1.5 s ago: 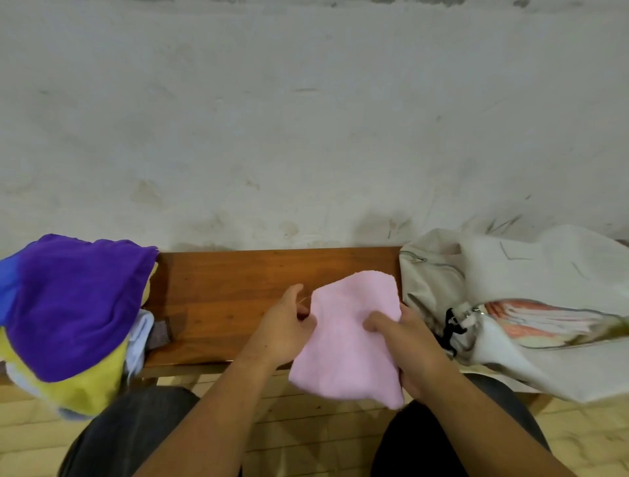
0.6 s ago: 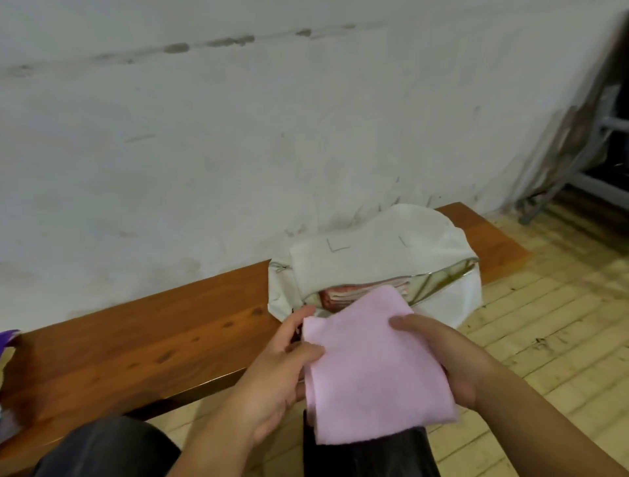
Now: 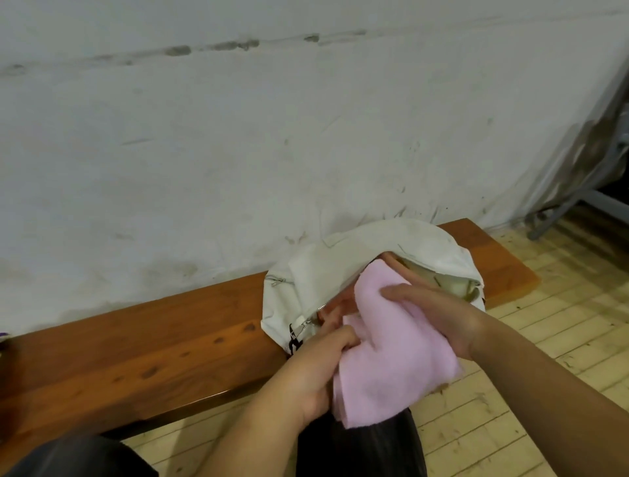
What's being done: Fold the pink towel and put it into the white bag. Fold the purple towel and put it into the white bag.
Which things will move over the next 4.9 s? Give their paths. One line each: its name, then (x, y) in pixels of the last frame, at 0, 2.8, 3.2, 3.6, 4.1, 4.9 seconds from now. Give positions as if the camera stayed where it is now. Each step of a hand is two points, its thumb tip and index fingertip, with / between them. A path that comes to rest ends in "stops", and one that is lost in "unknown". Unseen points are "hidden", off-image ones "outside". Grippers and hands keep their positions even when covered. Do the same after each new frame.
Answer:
pink towel: (395, 352) (366, 311) (377, 302) stops
right hand: (377, 287)/(377, 260) (360, 292)/(369, 289) (376, 282)/(378, 298) (348, 326)/(337, 322) (174, 371)/(163, 383) (142, 403)/(129, 416)

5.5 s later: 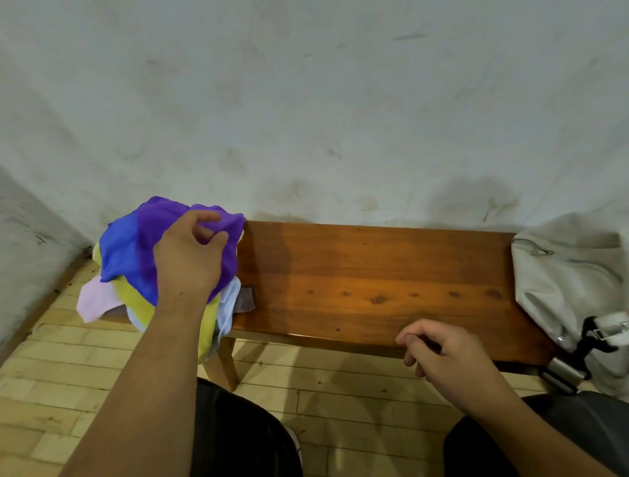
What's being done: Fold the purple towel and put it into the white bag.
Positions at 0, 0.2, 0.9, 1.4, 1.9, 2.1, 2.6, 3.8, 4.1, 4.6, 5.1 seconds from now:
purple towel: (192, 231) (242, 245) (397, 283) (406, 303) (397, 304) (389, 303) (378, 118) (434, 336) (412, 319) (379, 303) (393, 306)
left hand: (221, 231)/(218, 219) (298, 248)/(298, 234) (369, 309)/(374, 267) (350, 287)/(349, 283) (313, 249)/(327, 238) (308, 248)/(313, 253) (266, 94)/(287, 87) (329, 339)/(317, 343) (338, 321)/(324, 333) (326, 312)/(314, 324) (318, 306)/(303, 320)
right hand: (405, 336)/(394, 342) (391, 338)/(383, 336) (453, 290)/(443, 293) (464, 313)/(456, 293) (422, 365)/(416, 354) (426, 350)/(414, 350) (464, 111)/(458, 109) (502, 349)/(501, 281) (465, 295)/(472, 283) (404, 299)/(411, 261) (425, 291)/(467, 250)

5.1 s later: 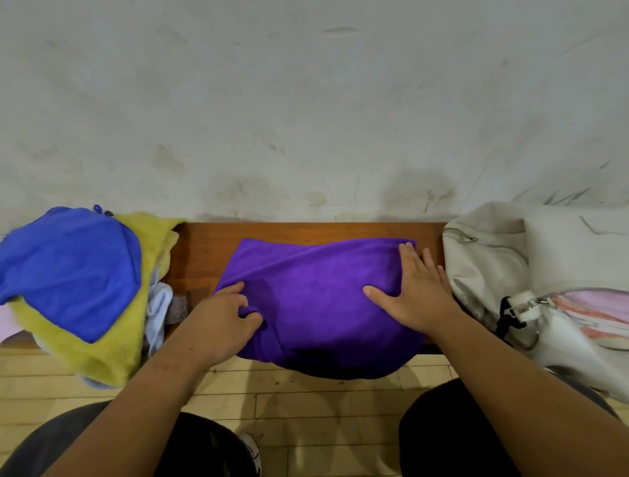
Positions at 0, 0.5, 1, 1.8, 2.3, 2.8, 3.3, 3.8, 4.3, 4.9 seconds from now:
purple towel: (322, 305) (324, 307) (320, 320) (323, 293) (327, 283) (325, 283) (325, 309) (321, 305) stops
left hand: (258, 310)/(241, 326) (259, 305)/(242, 322) (229, 301)/(219, 322) (241, 282)/(249, 287) (256, 285)/(262, 292) (229, 260)/(225, 286) (232, 280)/(232, 302) (272, 297)/(266, 316) (255, 301)/(253, 317) (229, 264)/(218, 287)
right hand: (364, 285)/(403, 242) (387, 381)/(401, 396) (366, 361)/(360, 353) (432, 326)/(417, 285) (439, 315)/(423, 280) (442, 285)/(435, 285) (434, 288)/(438, 309) (377, 326)/(387, 348) (398, 299)/(400, 315) (411, 268)/(404, 278)

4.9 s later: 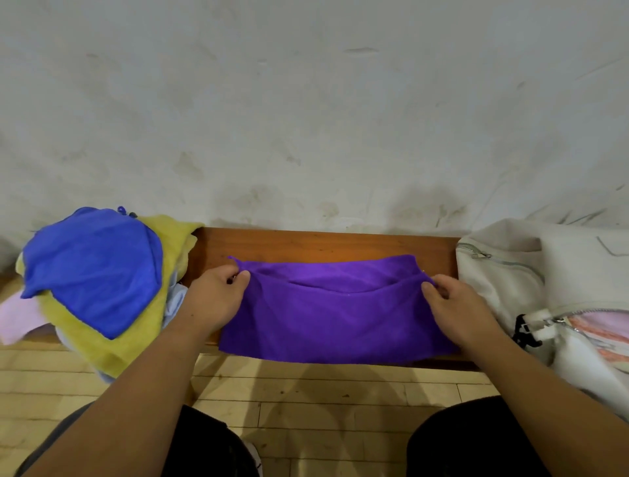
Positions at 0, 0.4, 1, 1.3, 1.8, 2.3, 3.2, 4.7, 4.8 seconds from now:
purple towel: (332, 311) (326, 307) (329, 301) (333, 306) (336, 291) (337, 274) (332, 284) (332, 295) (332, 295)
left hand: (246, 269)/(235, 291) (253, 275)/(255, 274) (237, 258)/(237, 261) (245, 266)/(242, 264) (240, 248)/(245, 249) (240, 229)/(247, 234) (237, 313)/(237, 307) (289, 285)/(285, 272) (291, 282)/(284, 270)
right hand: (424, 281)/(417, 291) (394, 275)/(396, 273) (416, 257)/(417, 260) (413, 267)/(418, 258) (427, 250)/(425, 255) (438, 232)/(431, 245) (440, 282)/(436, 291) (298, 326)/(298, 317) (298, 323)/(299, 317)

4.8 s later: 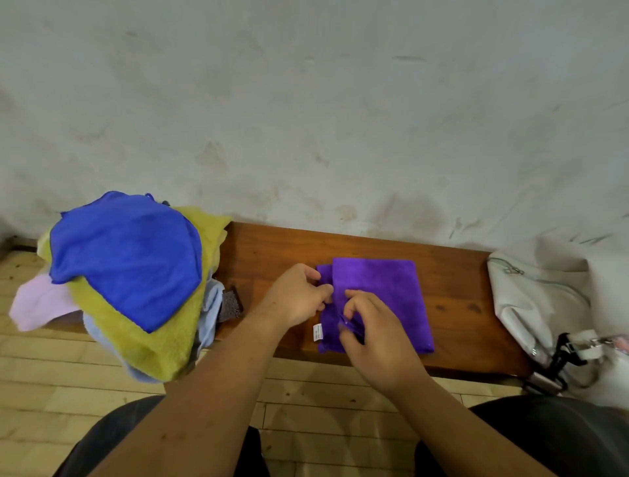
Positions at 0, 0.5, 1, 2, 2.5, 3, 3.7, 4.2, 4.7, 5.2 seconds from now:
purple towel: (375, 301) (358, 302) (349, 303) (340, 294) (340, 295) (334, 297) (333, 299) (347, 322) (458, 349) outside
left hand: (331, 285)/(321, 272) (325, 272)/(320, 260) (311, 271)/(313, 260) (318, 254)/(327, 242) (318, 252)/(324, 243) (291, 277)/(303, 264) (307, 276)/(291, 256) (333, 295)/(322, 264) (424, 285)/(419, 272) (604, 317)/(590, 304)
right hand: (340, 328)/(345, 322) (337, 330)/(343, 311) (368, 311)/(377, 278) (353, 327)/(370, 285) (348, 320)/(372, 285) (366, 325)/(366, 286) (364, 281)/(388, 270) (382, 301)/(389, 303) (498, 312)/(510, 300) outside

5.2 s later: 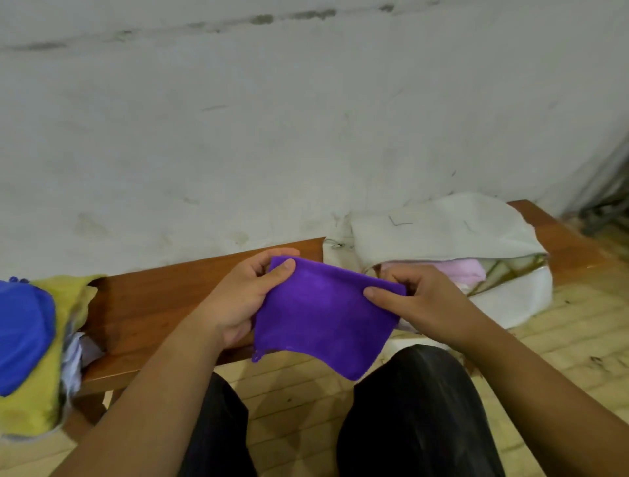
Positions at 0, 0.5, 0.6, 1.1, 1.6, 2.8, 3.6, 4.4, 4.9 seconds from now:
purple towel: (326, 313) (487, 340) (516, 347) (515, 291) (455, 255) (446, 258) (430, 242) (421, 269) (407, 257)
left hand: (297, 264)/(302, 257) (437, 300)/(446, 294) (463, 305)/(473, 299) (490, 267)/(469, 251) (422, 216)/(416, 192) (405, 233)/(414, 228) (391, 222)/(392, 214) (405, 239)/(404, 231) (388, 257)/(397, 244)
right hand: (364, 290)/(391, 307) (497, 286)/(480, 274) (509, 288)/(489, 273) (489, 251)/(473, 237) (456, 221)/(448, 209) (456, 214)/(453, 208) (460, 224)/(460, 220) (420, 243)/(415, 233) (415, 250)/(410, 257)

